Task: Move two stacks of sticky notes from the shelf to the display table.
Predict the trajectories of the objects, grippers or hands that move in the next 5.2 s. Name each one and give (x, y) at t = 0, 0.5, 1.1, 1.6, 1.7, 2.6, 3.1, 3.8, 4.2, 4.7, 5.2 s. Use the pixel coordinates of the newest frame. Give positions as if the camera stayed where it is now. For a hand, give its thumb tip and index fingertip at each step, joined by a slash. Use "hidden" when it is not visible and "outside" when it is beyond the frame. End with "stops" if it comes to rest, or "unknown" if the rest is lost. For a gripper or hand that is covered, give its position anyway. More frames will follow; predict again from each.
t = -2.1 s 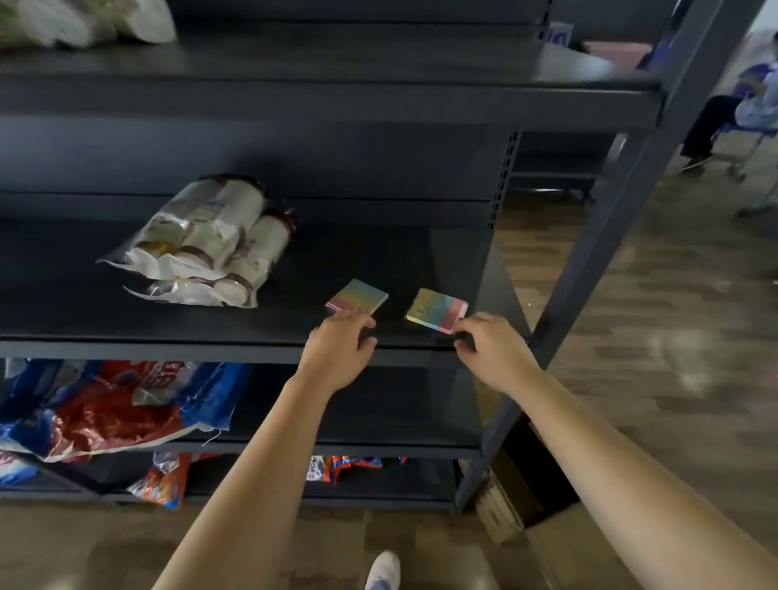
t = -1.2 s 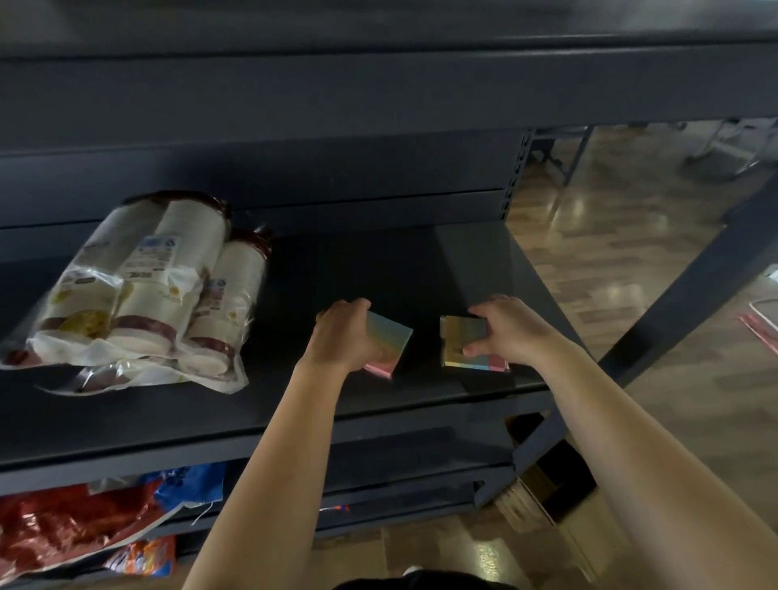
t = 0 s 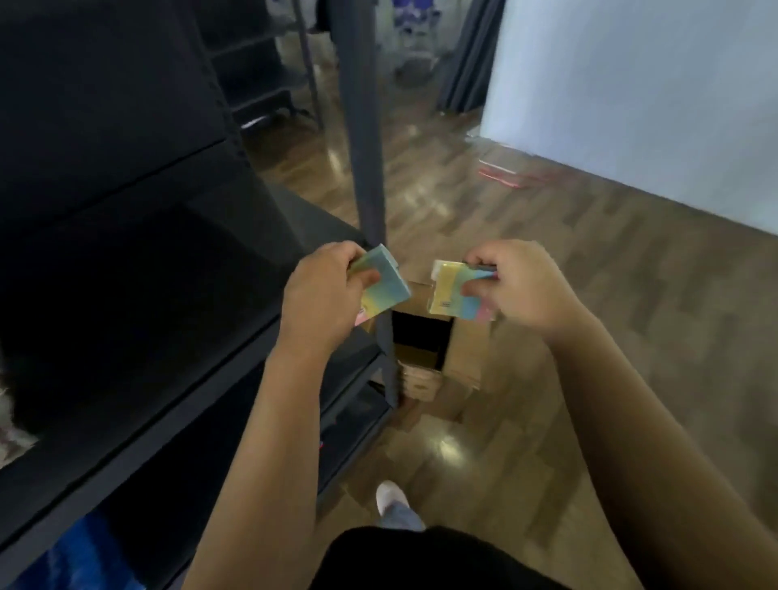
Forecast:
rainbow striped sticky note pad: (381, 282) (759, 418) outside outside outside hidden hidden hidden hidden hidden hidden
rainbow striped sticky note pad: (459, 291) outside outside hidden hidden hidden hidden hidden hidden hidden hidden
left hand: (375, 268)/(369, 267) (730, 391)/(724, 384) outside outside outside unknown
right hand: (463, 289)/(463, 274) outside outside unknown

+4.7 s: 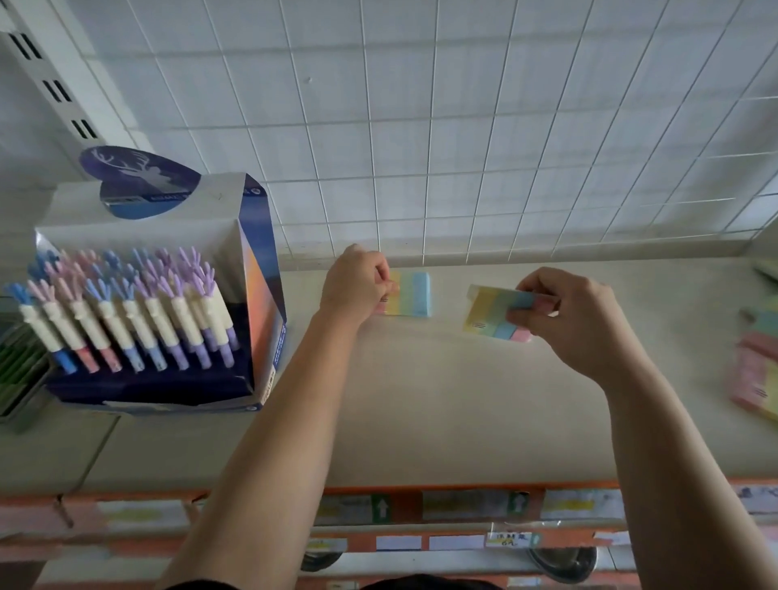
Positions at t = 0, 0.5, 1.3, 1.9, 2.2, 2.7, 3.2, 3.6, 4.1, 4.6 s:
rainbow striped sticky note pad: (405, 294) (401, 287) (396, 277) (372, 279) hidden hidden hidden hidden hidden hidden
rainbow striped sticky note pad: (501, 313) (495, 316) (495, 311) (409, 278) (396, 280) (393, 278) stops
left hand: (394, 289)/(388, 284) (400, 304)/(381, 293) (393, 296)/(368, 270) (373, 326)/(356, 317) (373, 329)/(354, 320) (373, 329)/(353, 320) (372, 330)/(353, 318) (373, 328)/(355, 315) (373, 326)/(356, 310) (468, 316)/(457, 304)
right hand: (515, 316)/(520, 305) (509, 318)/(513, 309) (508, 313)/(511, 303) (425, 268)/(441, 245) (395, 288)/(406, 270) (395, 305)/(399, 280) (399, 293)/(401, 275) (401, 294)/(406, 290) (401, 294)/(412, 289) (503, 305)/(496, 302)

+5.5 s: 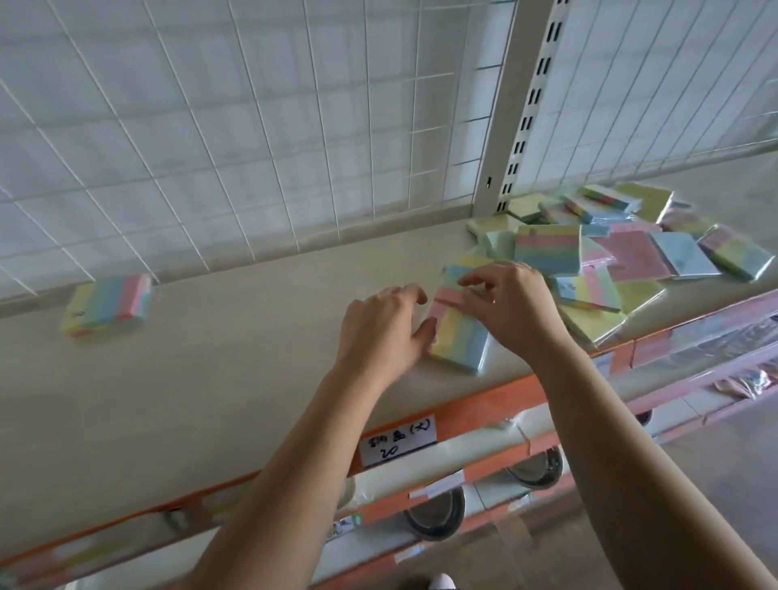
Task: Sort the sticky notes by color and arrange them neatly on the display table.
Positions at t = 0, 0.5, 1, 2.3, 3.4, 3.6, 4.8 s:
rainbow striped sticky note pad: (458, 337) (459, 337) (458, 336) (235, 340) (43, 389) (37, 393) (50, 356)
rainbow striped sticky note pad: (459, 281) (472, 279) (490, 265) (272, 288) outside outside outside
left hand: (435, 316)/(424, 296) (470, 336)/(426, 296) (464, 354)/(441, 296) (236, 358)/(206, 322) (21, 399)/outside (17, 402)/outside (20, 361)/outside
right hand: (467, 296)/(462, 287) (454, 307)/(479, 245) (481, 268)/(485, 240) (320, 274)/(321, 268) (96, 332)/(123, 281) (92, 333)/(111, 309) (127, 316)/(150, 290)

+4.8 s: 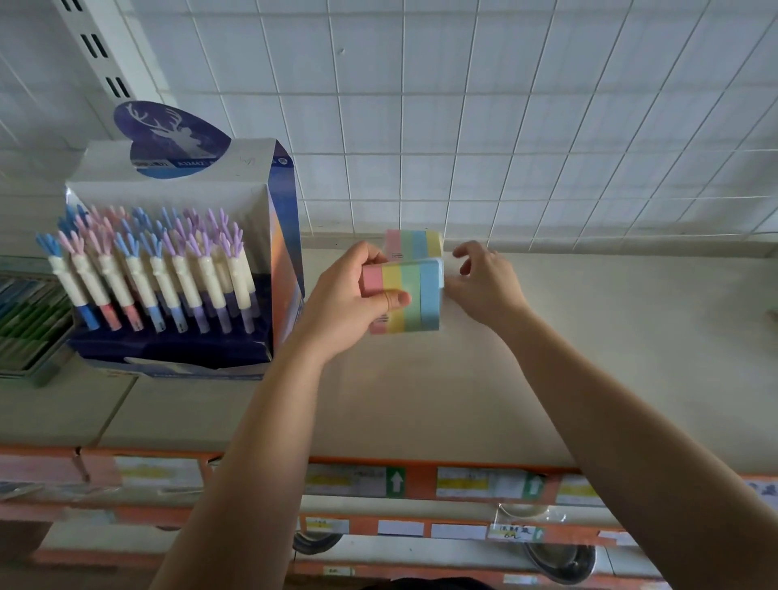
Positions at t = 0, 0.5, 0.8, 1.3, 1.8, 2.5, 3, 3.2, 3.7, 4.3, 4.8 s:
rainbow striped sticky note pad: (404, 296) (411, 255) (410, 250) (411, 246) (413, 245) (428, 244) (395, 245) stops
left hand: (408, 295)/(387, 269) (413, 248)/(400, 245) (423, 267)/(406, 244) (410, 266)/(401, 250) (408, 261)/(401, 246) (445, 273)/(442, 249) (626, 297)/(622, 269) (704, 314)/(700, 286) outside outside outside
right hand: (443, 276)/(456, 256) (477, 294)/(475, 292) (475, 294)/(473, 290) (474, 294)/(472, 285) (475, 293)/(472, 284) (511, 282)/(505, 275) (679, 299)/(669, 286) (767, 309)/(755, 292) outside outside outside

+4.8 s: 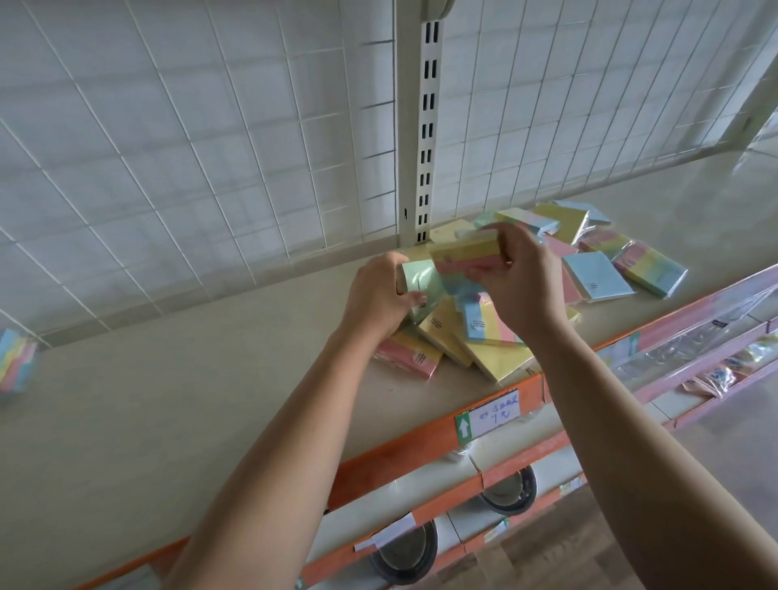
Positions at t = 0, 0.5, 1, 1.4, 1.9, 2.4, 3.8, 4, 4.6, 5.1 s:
rainbow striped sticky note pad: (468, 262) (354, 273) (214, 299) (89, 338) (7, 352) (1, 357) outside stops
green sticky note pad: (421, 281) (307, 299) (110, 365) outside outside outside (52, 413) (91, 391) (126, 360) (122, 340)
left hand: (426, 295)/(405, 257) (285, 304)/(284, 291) (73, 372)/(57, 364) outside outside outside outside (37, 399)/(19, 364) (94, 386)/(87, 366) (96, 369)/(83, 351)
right hand: (468, 271)/(480, 234) (351, 287)/(361, 283) (193, 320)/(187, 299) (49, 347)/(26, 340) outside outside (108, 371)/(110, 351) (153, 364)/(156, 343) (191, 358)/(196, 349) (190, 360)/(195, 347)

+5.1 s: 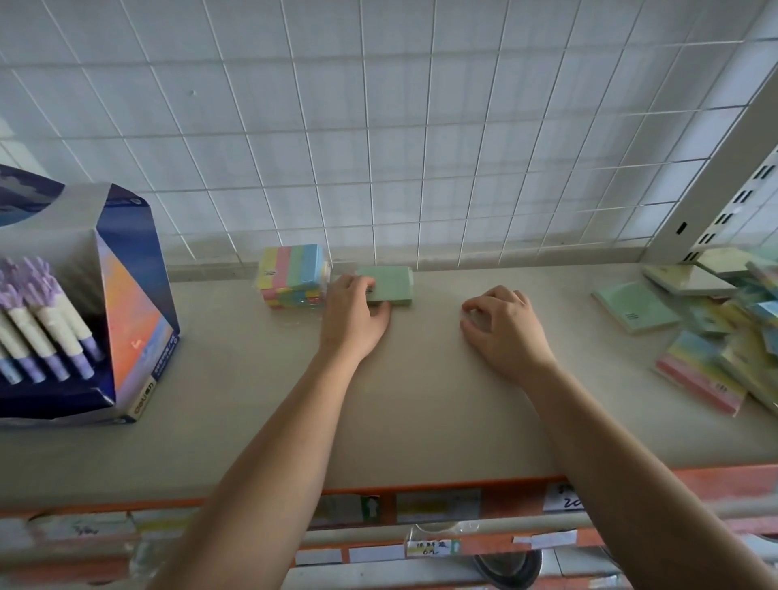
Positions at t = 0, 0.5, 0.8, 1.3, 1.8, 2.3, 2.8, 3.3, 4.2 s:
green sticky note pad: (636, 305) (636, 305) (636, 305) (636, 305) (636, 305) (654, 304) (669, 304) (659, 305) (597, 319)
rainbow striped sticky note pad: hidden hidden hidden outside outside outside outside outside (738, 317)
left hand: (383, 304)/(371, 285) (374, 299)/(367, 284) (373, 299)/(367, 284) (454, 291)/(452, 270) (623, 311)/(615, 289) (656, 322)/(625, 288) (675, 311)/(657, 283) (660, 314)/(652, 289) (603, 327)/(591, 299)
right hand: (466, 319)/(464, 308) (465, 320)/(465, 309) (466, 319)/(464, 308) (519, 307)/(518, 295) (692, 324)/(687, 309) outside outside outside (722, 326)/(742, 285)

